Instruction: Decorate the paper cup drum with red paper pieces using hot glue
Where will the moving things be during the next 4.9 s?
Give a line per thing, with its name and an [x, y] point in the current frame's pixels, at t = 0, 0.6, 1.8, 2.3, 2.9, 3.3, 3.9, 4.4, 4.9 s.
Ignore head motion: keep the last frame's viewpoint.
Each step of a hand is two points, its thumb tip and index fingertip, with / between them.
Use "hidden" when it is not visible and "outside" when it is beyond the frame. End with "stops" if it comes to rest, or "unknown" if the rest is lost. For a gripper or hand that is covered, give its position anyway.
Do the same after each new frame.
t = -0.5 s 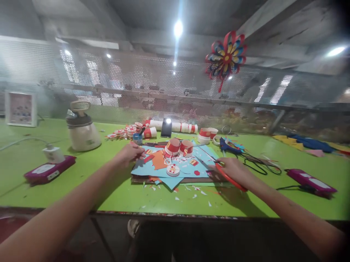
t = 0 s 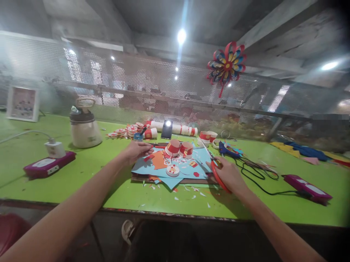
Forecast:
scissors with red and yellow handles: [213, 162] [205, 180] [209, 174] [213, 166] [219, 162] [213, 163] [210, 161] [208, 160] [211, 161]
left hand: [152, 143]/[153, 143] [163, 153]/[163, 153] [140, 141]/[140, 144] unknown
right hand: [208, 162]/[212, 160] [200, 188]/[200, 181] [204, 178]/[205, 171] [207, 171]/[209, 166] [212, 162]/[214, 160] [211, 160]/[213, 157] [210, 160]/[211, 156] [209, 156]/[209, 155] [187, 170]/[184, 168]

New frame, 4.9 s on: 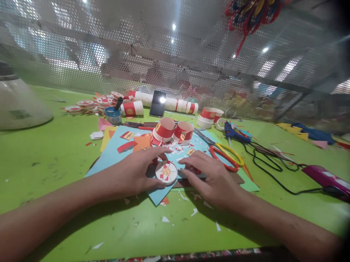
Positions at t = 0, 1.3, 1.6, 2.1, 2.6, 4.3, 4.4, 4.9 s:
round paper cup drum: [166, 172] [172, 162] [170, 165] [166, 167] [166, 167] [166, 169] stops
blue hot glue gun: [236, 135] [236, 135] [236, 135] [236, 135] [236, 135] [285, 101] [282, 97] [220, 151]
cut paper cup rim with red tab: [221, 124] [221, 124] [221, 124] [221, 124] [221, 124] [266, 98] [254, 96] [218, 201]
left hand: [164, 182]/[170, 152] [172, 177]/[173, 149] [174, 177]/[174, 160] [168, 177]/[167, 163] [168, 176]/[167, 160] [170, 182]/[165, 162] [169, 181]/[165, 161] [165, 181]/[162, 164]
right hand: [185, 170]/[179, 165] [181, 159]/[180, 159] [178, 162]/[178, 163] [218, 130]/[214, 142] outside [268, 107]/[277, 102] [266, 101]/[258, 99] [219, 165]/[219, 172]

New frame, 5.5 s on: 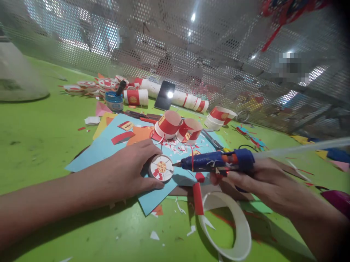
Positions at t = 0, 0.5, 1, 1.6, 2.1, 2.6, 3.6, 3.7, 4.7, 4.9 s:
round paper cup drum: [161, 169] [161, 169] [162, 170] [161, 170] [161, 170] [162, 170] [162, 172] [161, 173] [153, 172] [153, 173]
blue hot glue gun: [220, 162] [209, 159] [209, 161] [209, 162] [212, 166] hidden hidden [246, 153] stops
cut paper cup rim with red tab: [223, 223] [224, 223] [224, 223] [223, 223] [224, 223] [226, 233] stops
left hand: [161, 182]/[160, 163] [160, 182]/[162, 162] [163, 182]/[161, 164] [163, 182]/[160, 166] [163, 182]/[161, 167] [163, 183]/[161, 166] [164, 188]/[161, 165] [164, 186]/[160, 167] [161, 184]/[159, 172] [161, 184]/[158, 172]
right hand: [222, 175]/[220, 188] [212, 169]/[217, 188] [211, 171]/[217, 190] [210, 170]/[223, 194] [216, 180]/[216, 186] unknown

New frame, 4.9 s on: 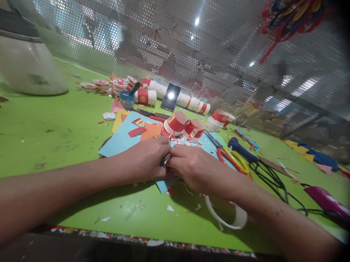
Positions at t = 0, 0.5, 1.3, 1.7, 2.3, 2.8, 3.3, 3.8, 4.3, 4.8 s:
round paper cup drum: [166, 162] [171, 165] [168, 163] [173, 166] [177, 166] stops
left hand: [172, 172]/[168, 162] [175, 172]/[172, 165] [171, 170]/[169, 163] [172, 176]/[170, 164] [179, 156]/[175, 154] [175, 158]/[175, 164] [177, 171]/[178, 171] [178, 172]/[172, 177] [179, 170]/[174, 175] [179, 169]/[178, 173]
right hand: [175, 166]/[173, 175] [177, 164]/[182, 170] [169, 164]/[174, 173] [180, 155]/[178, 162] [186, 156]/[182, 162] [182, 158]/[178, 163] [185, 159]/[187, 170] [184, 165]/[192, 172] stops

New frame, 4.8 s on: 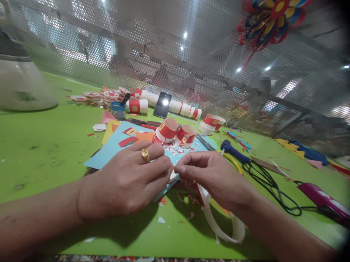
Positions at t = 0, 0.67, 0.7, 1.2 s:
right hand: [169, 173]/[180, 177] [170, 171]/[179, 176] [171, 170]/[179, 176] [174, 166]/[180, 174]

